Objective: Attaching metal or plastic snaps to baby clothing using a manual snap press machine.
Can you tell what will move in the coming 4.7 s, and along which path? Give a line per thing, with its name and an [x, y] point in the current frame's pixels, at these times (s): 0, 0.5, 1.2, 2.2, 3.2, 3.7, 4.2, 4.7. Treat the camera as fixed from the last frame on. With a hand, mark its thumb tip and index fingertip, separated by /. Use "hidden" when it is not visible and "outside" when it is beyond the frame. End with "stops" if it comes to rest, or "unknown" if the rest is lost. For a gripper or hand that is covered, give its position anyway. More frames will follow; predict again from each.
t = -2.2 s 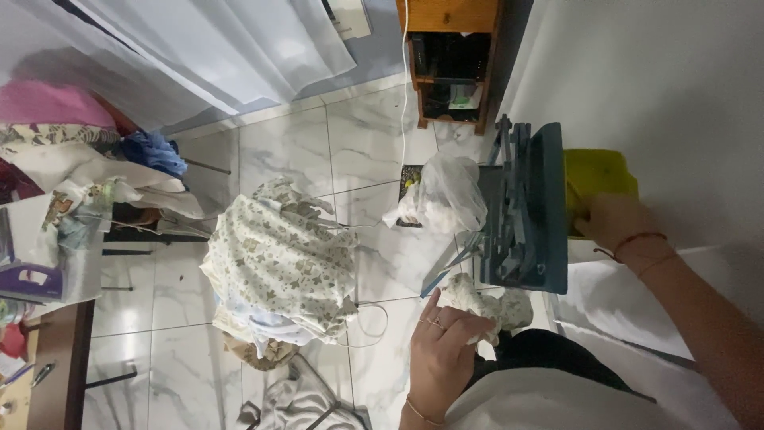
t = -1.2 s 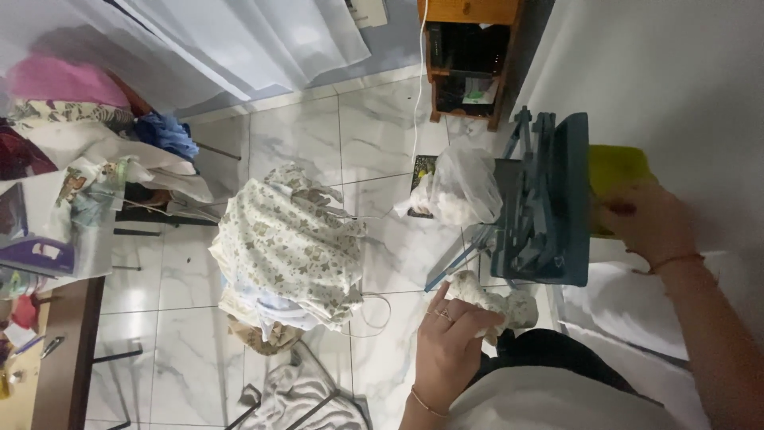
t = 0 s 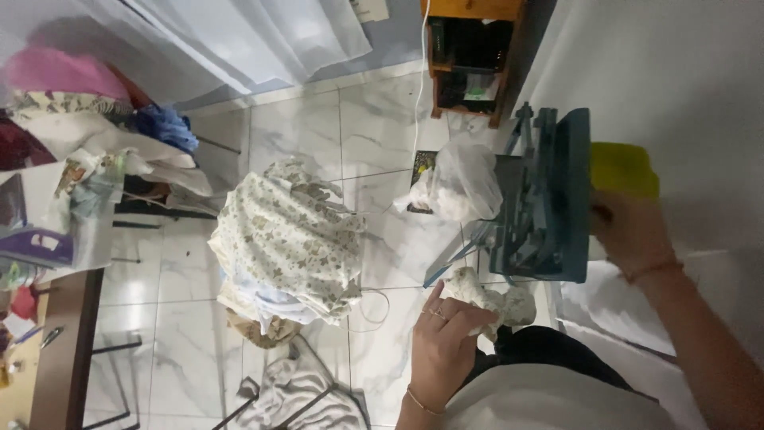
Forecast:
white leaf-print baby garment: [491, 300] [481, 301] [477, 310] [465, 367] [531, 347] [552, 354] [552, 354] [546, 348]
left hand: [461, 313]/[489, 316] [455, 316]/[482, 317] [442, 326]/[469, 329] [441, 346]/[424, 347] [546, 361]/[553, 347] [535, 348]/[539, 349] [535, 342]/[538, 335] [531, 335]/[531, 337]
right hand: [577, 215]/[576, 219] [523, 250]/[528, 238] [524, 317]/[495, 308] unknown

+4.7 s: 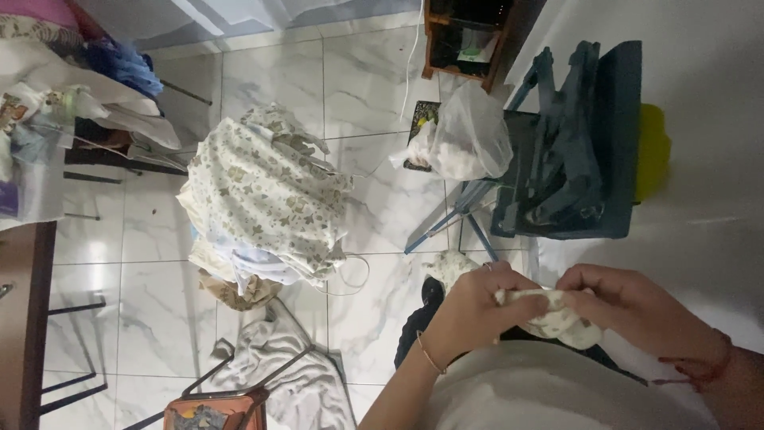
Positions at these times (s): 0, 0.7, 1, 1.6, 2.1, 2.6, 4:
white leaf-print baby garment: [552, 313] [499, 242] [491, 238] [501, 242] [490, 240] [535, 271] [556, 273]
left hand: [543, 300]/[541, 301] [496, 220]/[490, 227] [497, 226]/[495, 236] [492, 227]/[488, 238] [492, 243]/[491, 247] [528, 261]/[529, 259] [546, 276]/[542, 279]
right hand: [563, 292]/[561, 307] [516, 232]/[527, 210] [519, 235]/[531, 216] [534, 254]/[555, 241] [532, 249]/[526, 242] [555, 265]/[551, 262] [603, 116]/[610, 115]

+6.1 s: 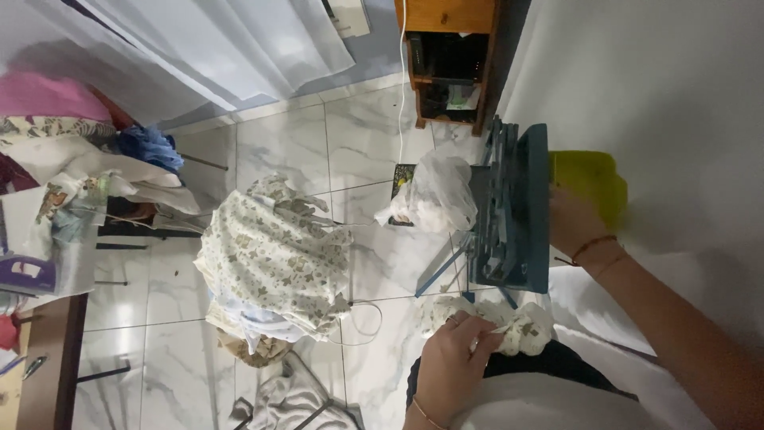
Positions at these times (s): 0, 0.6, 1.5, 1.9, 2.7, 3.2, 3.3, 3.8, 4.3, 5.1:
white leaf-print baby garment: [504, 325] [499, 324] [495, 323] [501, 326] [502, 330] [499, 331] [499, 331] [493, 333] [488, 333] [494, 385]
left hand: [496, 336]/[493, 335] [493, 336]/[490, 335] [490, 337]/[490, 336] [492, 339]/[488, 339] [493, 343]/[491, 341] [492, 344]/[488, 340] [493, 343]/[489, 341] [489, 341]/[487, 343] [485, 343]/[483, 343] [399, 409]/[402, 406]
right hand: [536, 220]/[533, 200] [524, 169]/[533, 167] [494, 276]/[497, 251] [505, 275]/[509, 266] [564, 215]/[558, 215] [562, 214]/[563, 217] [570, 211]/[573, 209] [517, 269]/[530, 275] [489, 280]/[505, 263] [633, 396]/[614, 396]

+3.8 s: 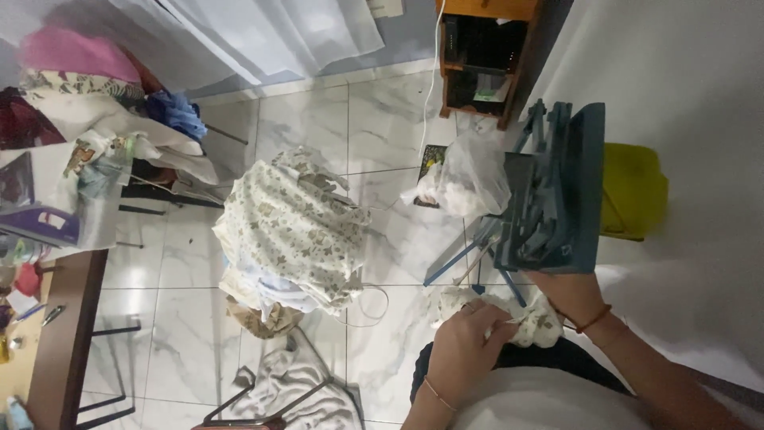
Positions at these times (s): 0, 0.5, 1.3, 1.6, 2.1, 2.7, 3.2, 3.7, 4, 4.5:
white leaf-print baby garment: [513, 317] [509, 317] [510, 368] [497, 361] [501, 348] [491, 343] [507, 348] [522, 357] [510, 351] [470, 348]
left hand: [510, 324]/[506, 326] [505, 326]/[502, 327] [417, 378]/[420, 376] [469, 407]/[460, 405] [487, 381]/[484, 378] [504, 373]/[494, 369] [502, 378]/[495, 372] [500, 379]/[495, 375] [494, 377]/[499, 375] [434, 387]/[415, 362]
right hand: [539, 260]/[553, 267] [510, 268]/[528, 253] [650, 393]/[629, 393] [554, 405]/[579, 414] [567, 394]/[550, 396] [538, 391]/[533, 395] [562, 392]/[531, 390] [603, 390]/[586, 388] [544, 401]/[560, 413] [501, 394]/[498, 391]

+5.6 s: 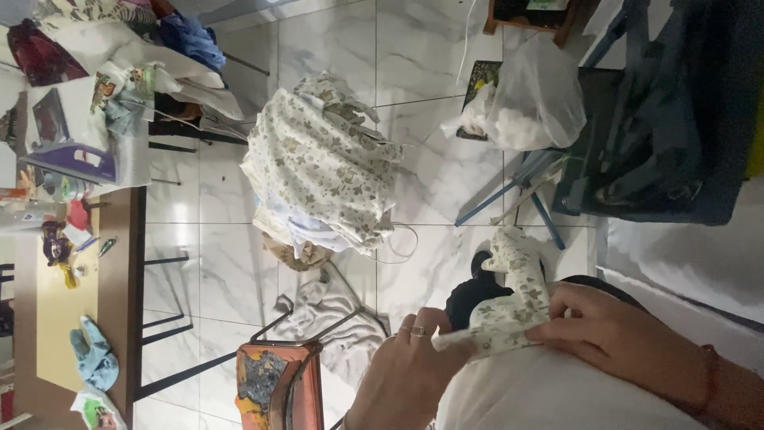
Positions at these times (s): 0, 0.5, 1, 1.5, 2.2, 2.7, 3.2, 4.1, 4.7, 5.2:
white leaf-print baby garment: [511, 306] [508, 305] [506, 309] [541, 306] [585, 325] [561, 319] [536, 311] [589, 256] [565, 235] [567, 240]
left hand: [435, 362]/[477, 345] [492, 366]/[492, 355] [485, 387]/[500, 386] [544, 345]/[535, 335] [537, 343]/[527, 348] [544, 346]/[534, 347] [539, 314]/[528, 316] [559, 203]/[553, 213] [554, 200]/[548, 201] [551, 200]/[547, 199]
right hand: [551, 343]/[523, 338] [552, 344]/[531, 344] [559, 342]/[544, 323] [570, 326]/[557, 330] [744, 411]/[704, 385] [620, 364]/[635, 381] [551, 332]/[552, 328] [586, 212]/[603, 219] [577, 210]/[595, 200] [569, 211]/[586, 188]

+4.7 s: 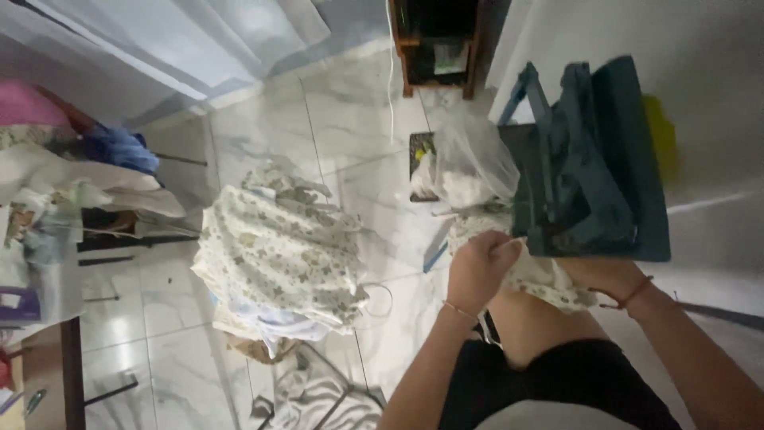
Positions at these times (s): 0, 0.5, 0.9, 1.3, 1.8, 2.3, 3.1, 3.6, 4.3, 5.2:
white leaf-print baby garment: [535, 272] [538, 277] [548, 323] [563, 345] [580, 317] [592, 303] [607, 295] [609, 292] [618, 299] [585, 300]
left hand: [516, 244]/[511, 244] [514, 245]/[510, 243] [524, 292]/[522, 300] [597, 399]/[589, 401] [589, 350]/[600, 352] [615, 341]/[620, 345] [623, 345]/[620, 317] [621, 348]/[617, 340] [616, 342]/[611, 330] [573, 331]/[568, 317]
right hand: [538, 247]/[549, 234] [532, 252]/[539, 226] [548, 286]/[554, 284] [569, 347]/[573, 359] [591, 332]/[586, 342] [605, 329]/[604, 341] [616, 361]/[610, 355] [623, 365]/[608, 359] [606, 120]/[614, 133] [583, 161]/[582, 172]

